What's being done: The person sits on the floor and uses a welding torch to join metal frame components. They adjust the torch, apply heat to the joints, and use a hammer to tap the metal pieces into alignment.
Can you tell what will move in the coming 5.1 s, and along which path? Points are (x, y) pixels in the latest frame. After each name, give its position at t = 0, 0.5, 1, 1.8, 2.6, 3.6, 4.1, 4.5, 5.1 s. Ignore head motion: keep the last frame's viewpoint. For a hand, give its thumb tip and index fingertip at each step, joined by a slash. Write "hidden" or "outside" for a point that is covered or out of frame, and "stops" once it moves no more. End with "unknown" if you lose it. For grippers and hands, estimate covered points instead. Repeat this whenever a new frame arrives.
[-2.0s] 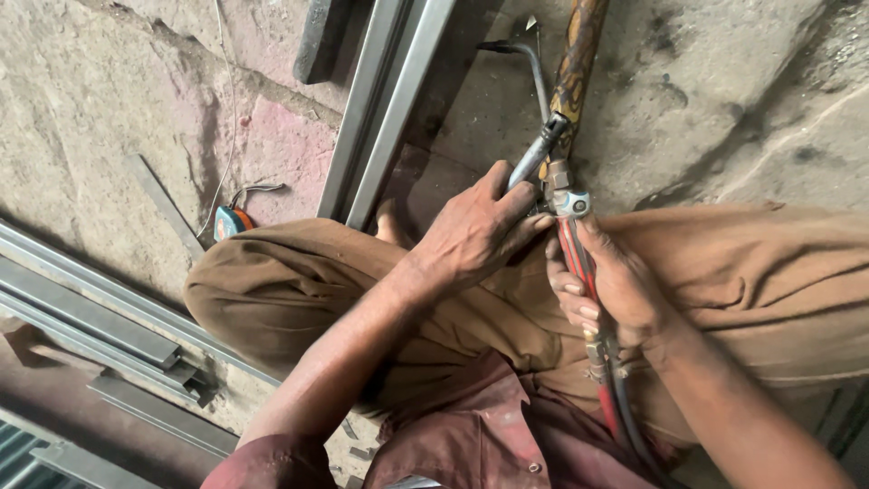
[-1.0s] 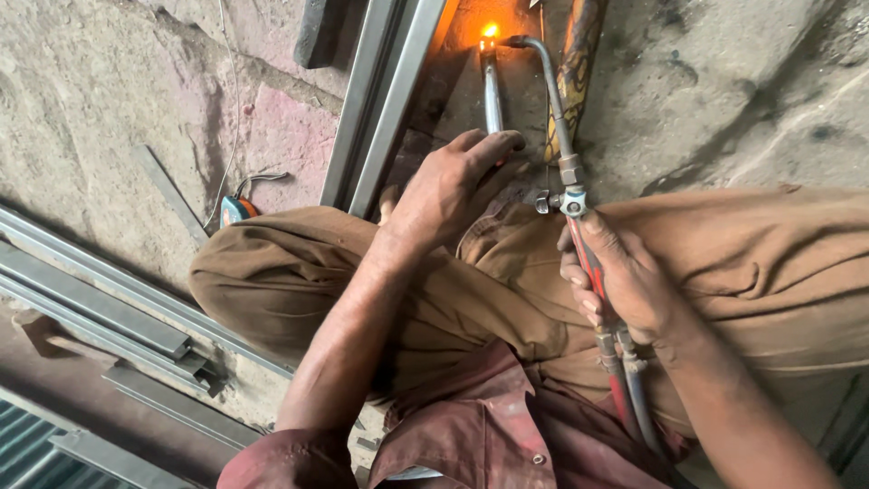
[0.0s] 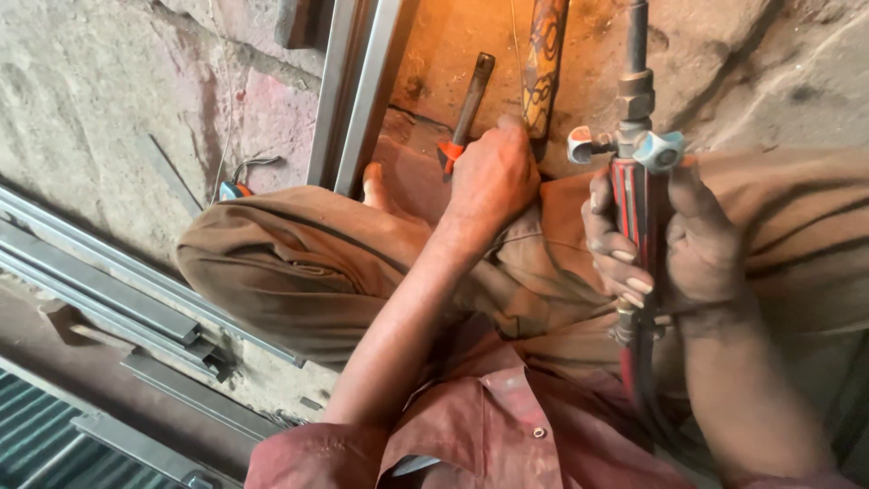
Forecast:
gas welding torch with red handle: (634, 141) (606, 110) (680, 47) (621, 71) (635, 61) (606, 74) (588, 92) (566, 91) (569, 87)
thin metal filler rod: (517, 61) (492, 63) (452, 65) (500, 90) (503, 60) (492, 3) (487, 53) (487, 65) (494, 72)
left hand: (527, 143)/(510, 139) (521, 133)/(507, 122) (488, 178)/(490, 147) (560, 117)/(561, 14) (589, 103)/(643, 41) (647, 82)/outside (595, 133)/(640, 85) (573, 144)/(608, 98) (578, 132)/(624, 83)
right hand: (697, 169)/(600, 201) (664, 127)/(587, 182) (704, 36)/(643, 125) (716, 47)/(596, 120) (745, 77)/(665, 104) (676, 116)/(614, 157) (677, 128)/(613, 172) (658, 134)/(597, 180) (654, 127)/(593, 177)

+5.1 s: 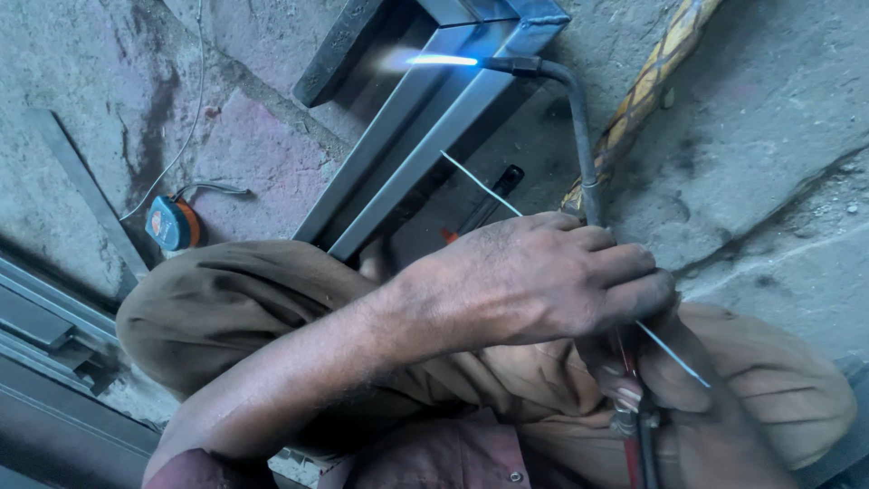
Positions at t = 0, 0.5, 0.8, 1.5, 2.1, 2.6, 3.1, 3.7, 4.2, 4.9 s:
gas welding torch with red handle: (597, 231) (668, 276) (669, 277) (652, 267) (607, 247) (604, 240) stops
thin metal filler rod: (577, 266) (562, 270) (561, 274) (451, 28) (264, 36) (273, 34) (169, 26) (260, 34) (258, 32) (136, 21)
left hand: (613, 303)/(669, 278) (588, 291)/(624, 256) (581, 291)/(610, 257) (452, 143)/(419, 91) (358, 25)/(342, 14) (356, 39)/(351, 12) (355, 36)/outside (349, 10)/(339, 9) stops
right hand: (657, 284)/(591, 307) (755, 303)/(623, 321) (756, 308)/(610, 322) (654, 328)/(617, 310) (588, 297)/(588, 300) (586, 291)/(587, 298) (586, 291)/(586, 300) (590, 296)/(581, 298) stops

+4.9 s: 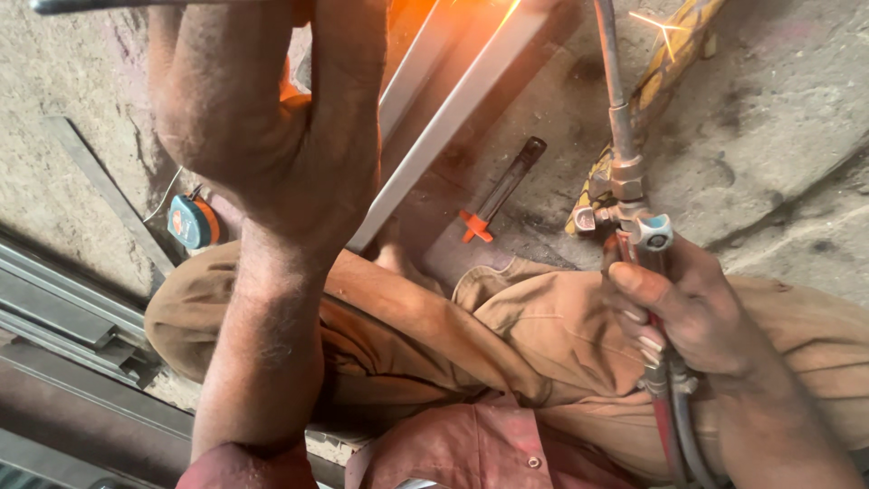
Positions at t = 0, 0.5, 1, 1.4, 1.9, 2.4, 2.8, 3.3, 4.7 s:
gas welding torch with red handle: (633, 215) (640, 221) (629, 205) (631, 203) (633, 203) (633, 205) (639, 205) (632, 201) (618, 195)
thin metal filler rod: (109, 3) outside outside outside outside outside outside outside (284, 6)
right hand: (620, 268)/(613, 272) (618, 277)/(616, 272) (613, 260)/(614, 258) (614, 256)/(615, 258) (615, 257)/(612, 257) (616, 258)/(613, 256) (620, 260)/(613, 259) (614, 257)/(614, 261) (615, 239)/(597, 241)

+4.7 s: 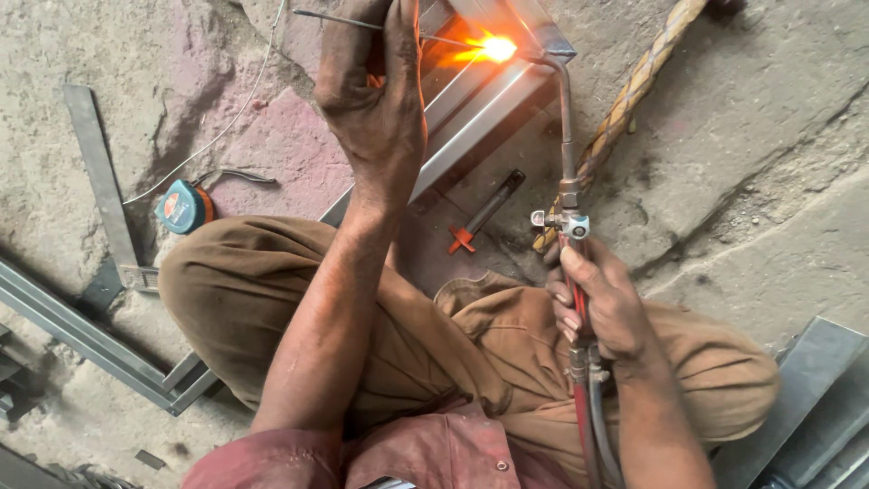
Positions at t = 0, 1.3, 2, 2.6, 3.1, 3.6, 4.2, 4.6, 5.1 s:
gas welding torch with red handle: (573, 221) (570, 222) (575, 223) (568, 222) (567, 222) (513, 279) (267, 257) (291, 303) (265, 272)
thin metal filler rod: (387, 29) (384, 27) (380, 28) (391, 31) (391, 30) (457, 198) (106, 248) (58, 234) (59, 217)
hammer with yellow patterned handle: (625, 106) (625, 106) (625, 106) (625, 106) (625, 106) (625, 106) (638, 154) (618, 158) hidden
left hand: (401, 13)/(405, 4) (395, 14)/(402, 5) (393, 16)/(399, 2) (405, 17)/(406, 1) (406, 16)/outside (451, 206)/(457, 178) (228, 212)/(249, 199) (231, 246)/(237, 230) (252, 249)/(276, 209)
right hand: (571, 253)/(555, 259) (569, 253)/(553, 260) (578, 256)/(557, 264) (568, 256)/(552, 262) (568, 256)/(553, 263) (525, 329)/(501, 297) (631, 163)/(668, 135) (630, 223)/(639, 197) (684, 196)/(700, 164)

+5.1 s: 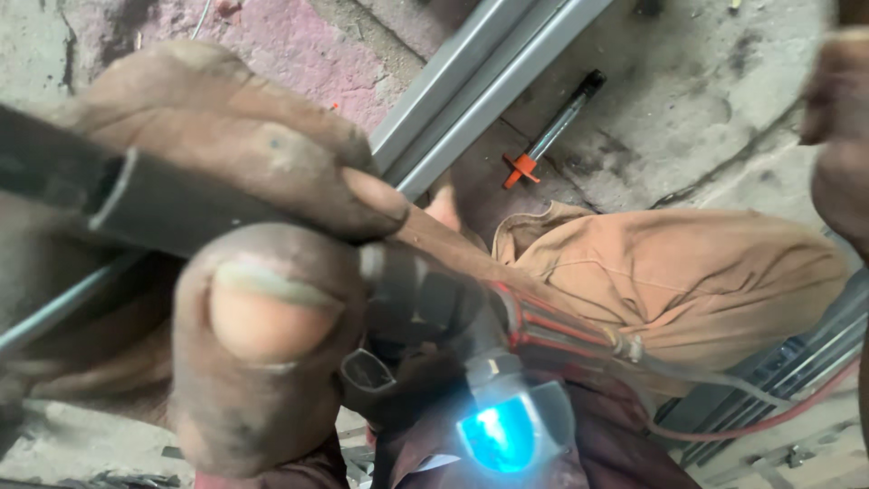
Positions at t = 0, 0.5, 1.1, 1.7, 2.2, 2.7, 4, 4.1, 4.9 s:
gas welding torch with red handle: (468, 310) (470, 297) (462, 277) (550, 199) (701, 144) (670, 157) (682, 148) stops
thin metal filler rod: (71, 302) (70, 282) (81, 204) (240, 10) outside outside hidden hidden hidden
hammer with yellow patterned handle: hidden hidden (720, 21) (757, 149) (766, 154) stops
left hand: (447, 278)/(434, 194) (347, 272)/(344, 184) (260, 211)/(256, 151) (453, 64)/(438, 124) outside outside outside outside outside
right hand: (815, 83)/(836, 38) (810, 105)/(834, 46) (754, 99)/(773, 27) (723, 227)/(740, 158) (686, 221)/(671, 203) (673, 227)/(658, 203) (673, 217)/(667, 187) stops

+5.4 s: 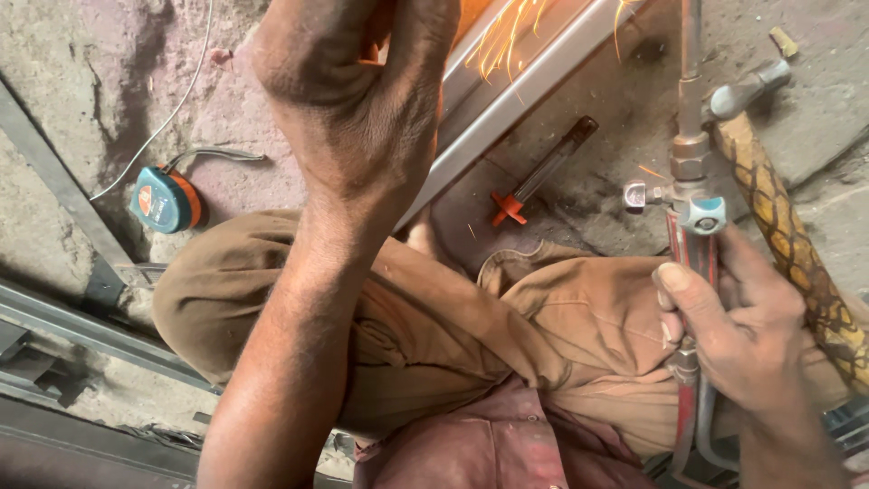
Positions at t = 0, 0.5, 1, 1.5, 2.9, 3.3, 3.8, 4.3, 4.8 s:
gas welding torch with red handle: (691, 194) (688, 199) (689, 197) (685, 199) (683, 206) (685, 206) (685, 206) (685, 203) outside
left hand: outside/(423, 33) outside/(418, 30) outside/(423, 24) outside/(429, 18) outside/(426, 38) outside/(433, 16) outside/(442, 20) outside/(430, 24) (106, 197)/(137, 211)
right hand: (668, 272)/(670, 232) (667, 273)/(679, 211) (666, 272)/(680, 208) (662, 275)/(680, 207) (655, 275)/(695, 210) (656, 273)/(697, 212) (656, 274)/(698, 212) (656, 275)/(703, 214) (772, 308)/(807, 270)

